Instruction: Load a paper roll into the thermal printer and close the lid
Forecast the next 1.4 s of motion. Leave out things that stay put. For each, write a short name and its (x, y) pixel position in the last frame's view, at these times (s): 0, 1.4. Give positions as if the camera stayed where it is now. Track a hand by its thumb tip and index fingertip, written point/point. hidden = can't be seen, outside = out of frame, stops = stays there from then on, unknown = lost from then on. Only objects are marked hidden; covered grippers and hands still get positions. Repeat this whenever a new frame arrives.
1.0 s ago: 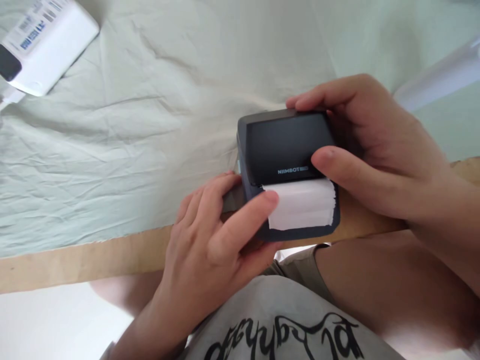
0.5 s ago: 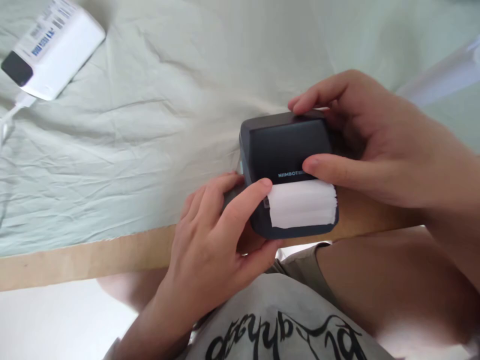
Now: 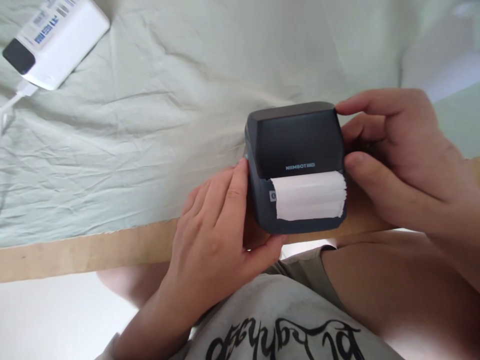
right hand: (344, 160)/(315, 109) (330, 166)/(293, 126)

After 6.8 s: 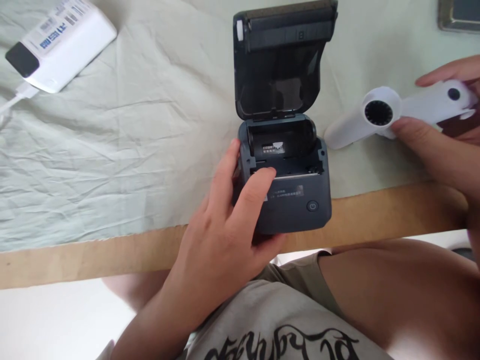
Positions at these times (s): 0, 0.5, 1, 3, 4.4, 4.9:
white paper roll with narrow core: hidden hidden (289, 140) (296, 202) stops
left hand: (266, 217)/(272, 174) (264, 216)/(272, 172) (284, 221)/(254, 129) (269, 220)/(282, 163) (262, 218)/(279, 172) (263, 219)/(279, 172)

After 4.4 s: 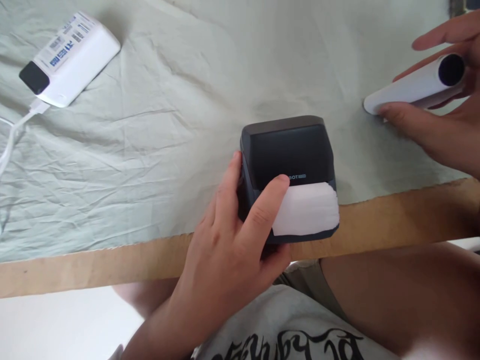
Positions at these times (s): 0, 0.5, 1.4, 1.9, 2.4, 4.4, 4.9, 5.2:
white paper roll with wide black core: hidden (376, 123) (380, 106) (380, 106) (380, 106) (380, 106) (365, 135) (365, 139)
left hand: (266, 225)/(283, 181) (268, 226)/(283, 180) (267, 221)/(254, 155) (267, 217)/(259, 170) (273, 225)/(258, 165) (267, 221)/(253, 160) (266, 222)/(258, 158) (265, 220)/(254, 161)

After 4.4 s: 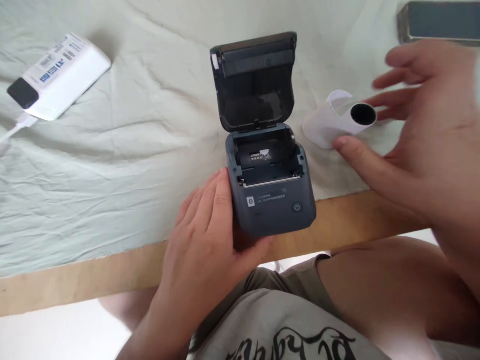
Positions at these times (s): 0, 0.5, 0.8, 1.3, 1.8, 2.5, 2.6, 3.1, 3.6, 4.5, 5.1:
white paper roll with wide black core: (339, 120) (334, 138) (335, 141) (346, 137) (336, 140) (314, 124) (302, 131) (276, 138) (268, 141) (267, 156) (267, 172)
right hand: (325, 148)/(354, 70) (316, 156)/(313, 129) (316, 161)/(312, 129) (324, 152)/(323, 113) (324, 156)/(309, 126) (297, 143)/(295, 124) (294, 142)/(286, 129) (282, 145)/(267, 134) (279, 148)/(289, 145) (281, 151)/(271, 160) (287, 171)/(282, 188)

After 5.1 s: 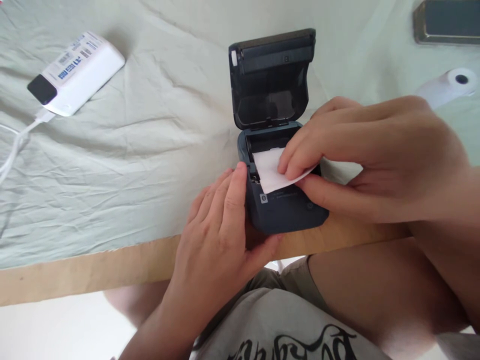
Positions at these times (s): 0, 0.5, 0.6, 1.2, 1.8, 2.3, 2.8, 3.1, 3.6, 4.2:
white paper roll with wide black core: (279, 168) (276, 170) (276, 169) (288, 179) (293, 197) (288, 196) stops
left hand: (272, 221)/(254, 154) (272, 223)/(263, 162) (270, 223)/(268, 171) (263, 221)/(280, 196) (262, 220)/(278, 190) (267, 221)/(264, 170) (270, 219)/(253, 164) (263, 218)/(250, 162) (261, 215)/(257, 166) (266, 219)/(252, 152)
right hand: (300, 167)/(295, 184) (291, 169)/(294, 189) (289, 173)/(297, 192) (302, 127)/(283, 86) (275, 154)/(264, 132) (271, 165)/(258, 137) (292, 156)/(281, 122) (289, 165)/(280, 124) (286, 168)/(263, 125) (311, 114)/(299, 70)

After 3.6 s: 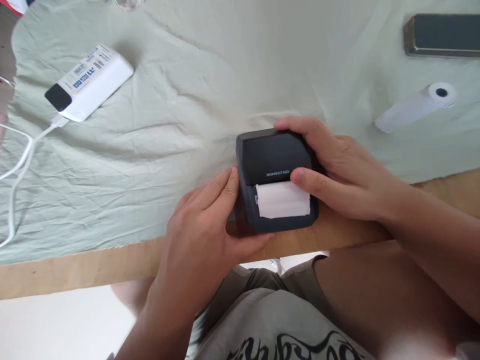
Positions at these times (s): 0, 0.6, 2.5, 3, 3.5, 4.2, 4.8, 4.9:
dark thermal printer with hinged lid: (277, 180) (278, 170) (278, 175) (279, 175) (279, 175) (277, 173) (277, 174) (276, 180)
white paper roll with wide black core: (283, 199) (283, 199) (391, 142) (341, 121) stops
white paper roll with narrow core: (416, 107) (416, 107) (416, 107) (416, 107) (416, 113) (408, 116) (308, 152) (278, 167)
left hand: (258, 217)/(254, 170) (263, 220)/(249, 157) (257, 220)/(245, 168) (258, 219)/(244, 170) (258, 217)/(247, 169) (256, 217)/(244, 169) (260, 218)/(248, 171) (260, 219)/(249, 175)
right hand: (280, 172)/(261, 132) (299, 126)/(291, 86) (330, 161)/(343, 158) unknown

